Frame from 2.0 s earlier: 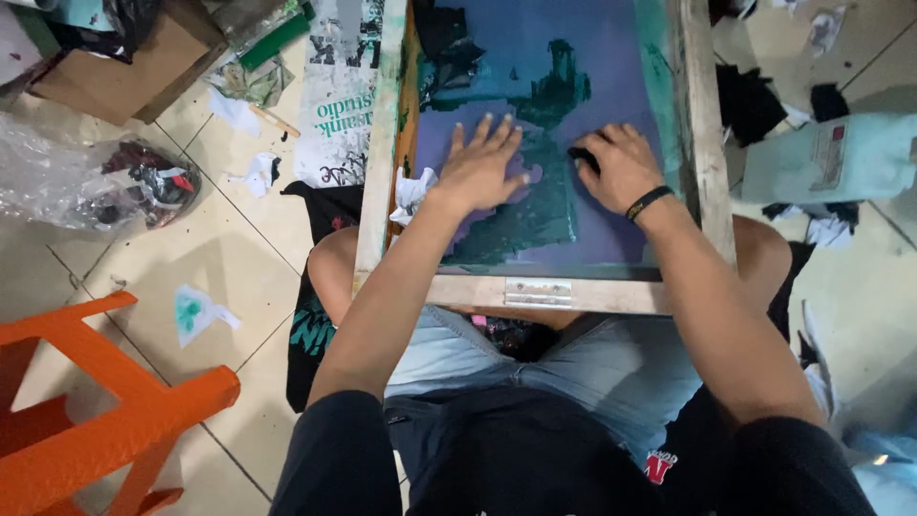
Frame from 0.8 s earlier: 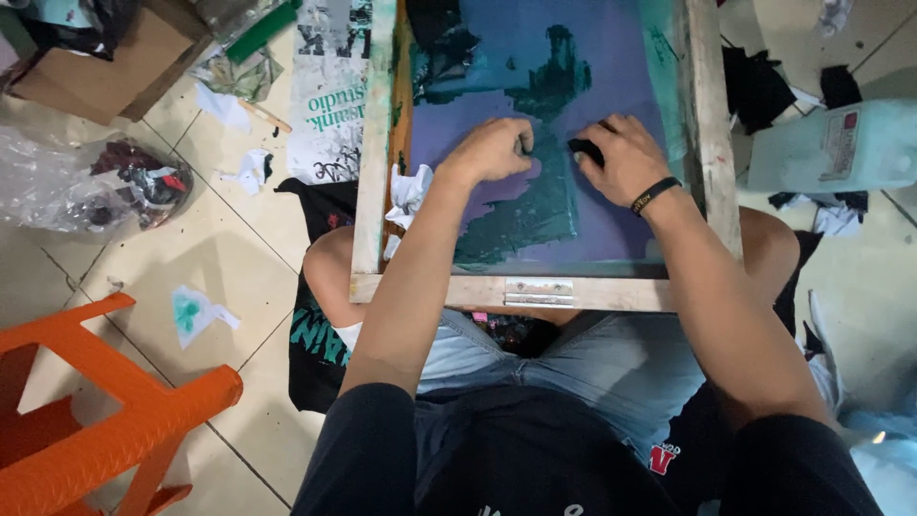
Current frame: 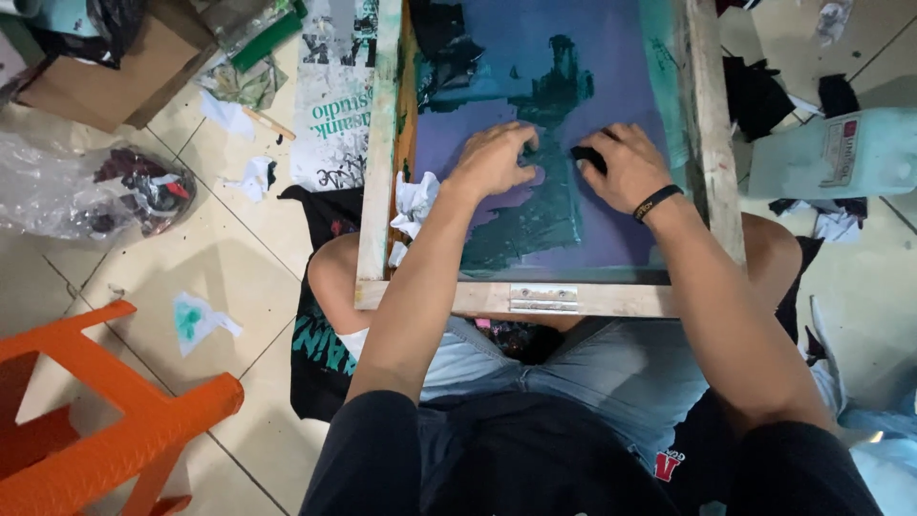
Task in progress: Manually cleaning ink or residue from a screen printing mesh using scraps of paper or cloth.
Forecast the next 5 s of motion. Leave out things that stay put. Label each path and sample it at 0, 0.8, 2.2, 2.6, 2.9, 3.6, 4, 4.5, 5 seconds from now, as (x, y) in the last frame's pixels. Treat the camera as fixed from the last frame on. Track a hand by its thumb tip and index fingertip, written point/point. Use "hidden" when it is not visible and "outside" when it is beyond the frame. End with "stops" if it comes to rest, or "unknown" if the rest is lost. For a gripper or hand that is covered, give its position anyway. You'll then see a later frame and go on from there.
black cloth scrap: (593, 153) (593, 155) (608, 151) (606, 153) (605, 156) (610, 143) (607, 143) (606, 141) (599, 134)
left hand: (532, 169)/(534, 151) (533, 167)/(537, 146) (528, 137)/(516, 100) (507, 110)/(513, 107) (509, 101)/(513, 111) (516, 106)/(525, 101) (519, 102)/(526, 96) (512, 95)/(520, 93) (489, 124)/(486, 142)
right hand: (582, 160)/(580, 145) (583, 163)/(582, 144) (599, 157)/(595, 141) (598, 158)/(597, 140) (596, 160)/(594, 144) (601, 147)/(603, 128) (601, 148)/(601, 129) (598, 147)/(599, 129) (580, 127)/(593, 125)

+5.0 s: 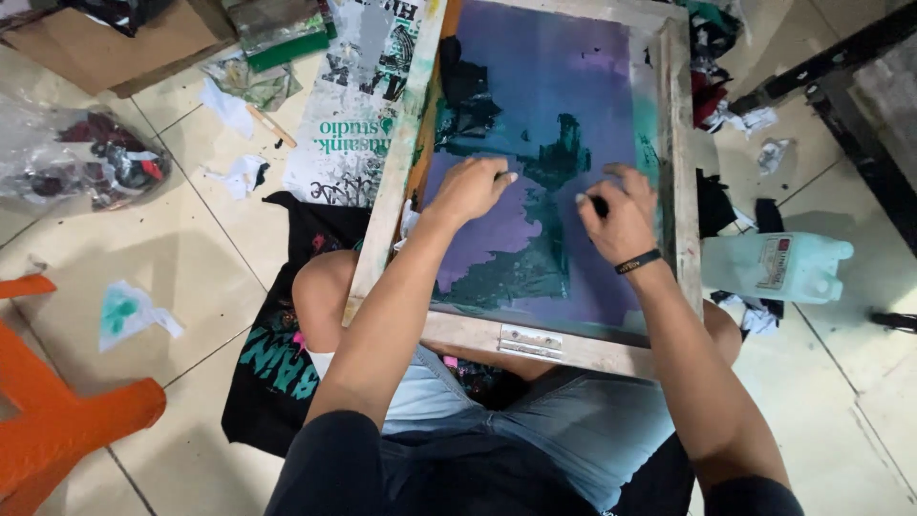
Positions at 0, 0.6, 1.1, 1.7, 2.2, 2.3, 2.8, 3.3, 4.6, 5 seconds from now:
left hand: (507, 176)/(500, 191) (503, 204)/(492, 171) (519, 211)/(501, 180) (525, 213)/(507, 177) (529, 216)/(508, 173) (527, 211)/(507, 172) (498, 188)/(466, 161) (498, 193)/(481, 164) (506, 200)/(489, 168) (526, 207)/(509, 170)
right hand: (583, 195)/(593, 196) (525, 192)/(521, 176) (536, 190)/(530, 174) (515, 171)/(533, 168) (510, 167)/(527, 168) (514, 166)/(526, 165) (525, 187)/(529, 163) (549, 183)/(548, 170) (540, 180)/(526, 168) (542, 187)/(528, 180)

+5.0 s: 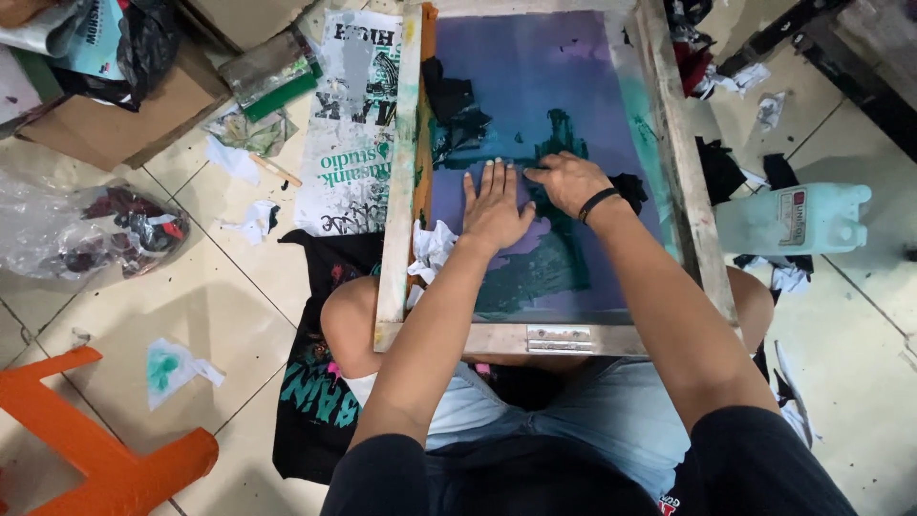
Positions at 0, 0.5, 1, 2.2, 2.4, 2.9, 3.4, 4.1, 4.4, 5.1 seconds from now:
black cloth scrap: (628, 191) (628, 191) (628, 191) (622, 192) (624, 196) (621, 205) (599, 201) (594, 203) (594, 204) (588, 199)
left hand: (533, 203)/(511, 169) (530, 206)/(508, 171) (518, 205)/(493, 172) (548, 207)/(532, 172) (565, 218)/(563, 185) (570, 174)/(549, 146) (547, 225)/(545, 193) (554, 211)/(537, 176) (560, 216)/(540, 177) (549, 237)/(548, 242)
right hand: (546, 179)/(530, 176) (529, 166)/(538, 168) (519, 162)/(526, 168) (597, 207)/(599, 185) (604, 209)/(596, 184) (599, 209)/(593, 186) (585, 204)/(575, 183) (580, 203)/(571, 183) (580, 206)/(573, 184) (573, 204)/(567, 188)

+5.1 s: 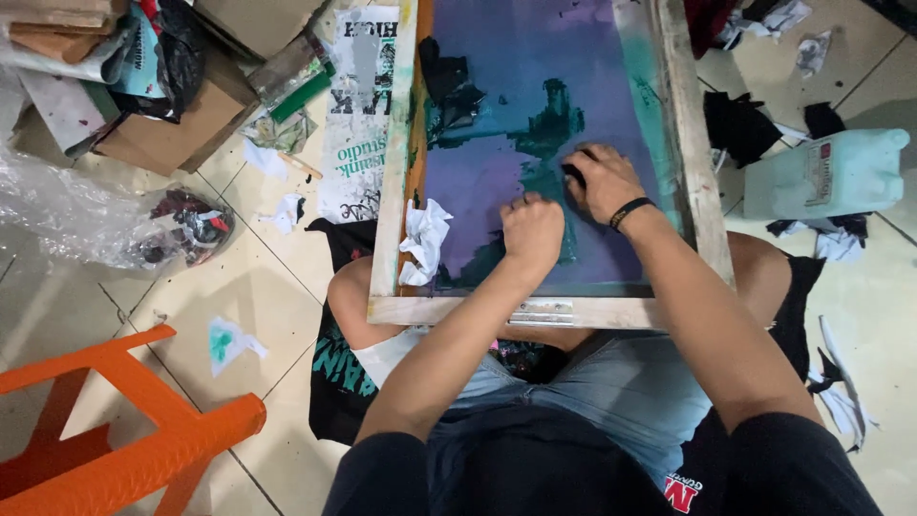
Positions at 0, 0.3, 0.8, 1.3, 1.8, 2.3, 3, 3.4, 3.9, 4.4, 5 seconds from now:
black cloth scrap: (577, 171) (573, 172) (582, 172) (590, 167) (592, 165) (595, 162) (594, 165) (594, 163) (601, 159) (601, 159) (590, 168)
left hand: (542, 212)/(543, 217) (537, 202)/(544, 211) (533, 200)/(532, 196) (530, 207)/(525, 196) (537, 199)/(524, 199) (546, 189)/(544, 192) (499, 166)/(500, 158) (534, 197)/(527, 157) (486, 165)/(488, 155) (504, 182)/(514, 166) (519, 196)/(530, 197)
right hand: (568, 177)/(564, 161) (567, 185)/(563, 169) (573, 182)/(577, 163) (583, 176)/(585, 159) (586, 175)/(587, 156) (590, 174)/(596, 151) (584, 164)/(577, 157) (566, 171)/(568, 169) (553, 196)/(555, 193) (550, 206)/(556, 206) (587, 168)/(587, 145)

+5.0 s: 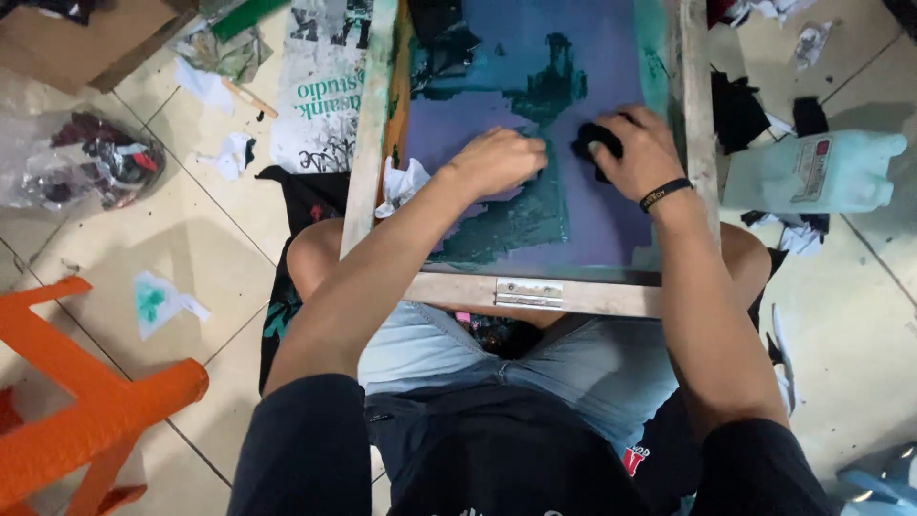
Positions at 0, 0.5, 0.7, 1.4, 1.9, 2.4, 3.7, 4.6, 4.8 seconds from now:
black cloth scrap: (598, 143) (626, 123) (627, 120) (568, 147) (574, 143) (581, 139) (605, 128) stops
left hand: (517, 166)/(529, 168) (536, 174)/(529, 176) (537, 173)/(533, 179) (559, 165)/(539, 175) (553, 161)/(548, 172) (542, 169)/(557, 149) (526, 146)/(520, 155) (527, 150)/(536, 146) (530, 158)/(539, 151)
right hand: (595, 142)/(598, 117) (626, 124)/(620, 98) (630, 118)/(627, 94) (566, 164)/(568, 141) (568, 163)/(575, 135) (581, 150)/(579, 124) (541, 174)/(549, 166) (548, 167)/(550, 165) (555, 166)/(551, 172)

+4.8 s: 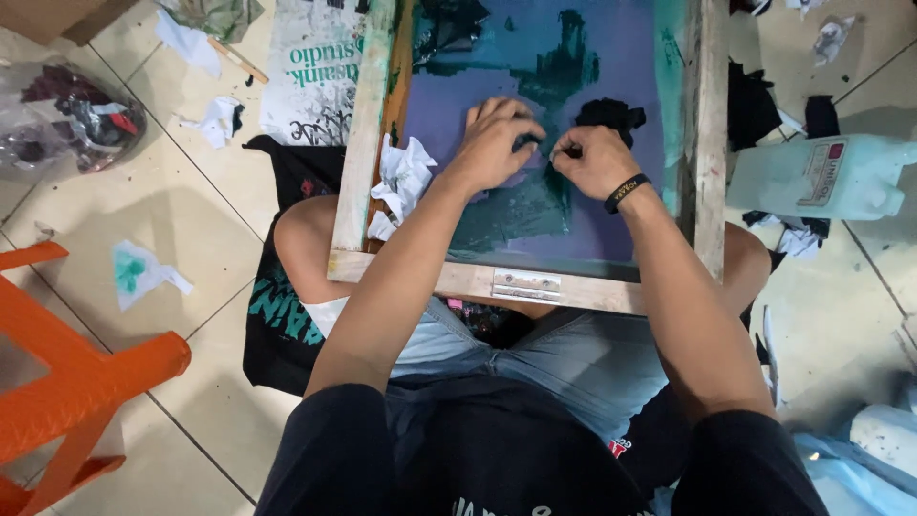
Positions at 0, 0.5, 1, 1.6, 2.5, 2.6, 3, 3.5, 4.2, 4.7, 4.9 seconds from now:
left hand: (534, 146)/(544, 139) (543, 155)/(546, 153) (545, 151)/(545, 152) (518, 121)/(529, 114) (537, 144)/(515, 95) (533, 136)/(514, 95) (567, 162)/(564, 129) (534, 123)/(512, 77) (540, 137)/(509, 88) (568, 225)/(578, 182) (536, 179)/(538, 137)
right hand: (559, 156)/(554, 162) (564, 148)/(560, 150) (568, 161)/(560, 153) (549, 160)/(552, 138) (579, 130)/(579, 124) (586, 127)/(586, 116) (593, 121)/(591, 108) (587, 136)/(593, 143) (611, 117)/(603, 99) (599, 140)/(602, 106) (618, 139)/(617, 113)

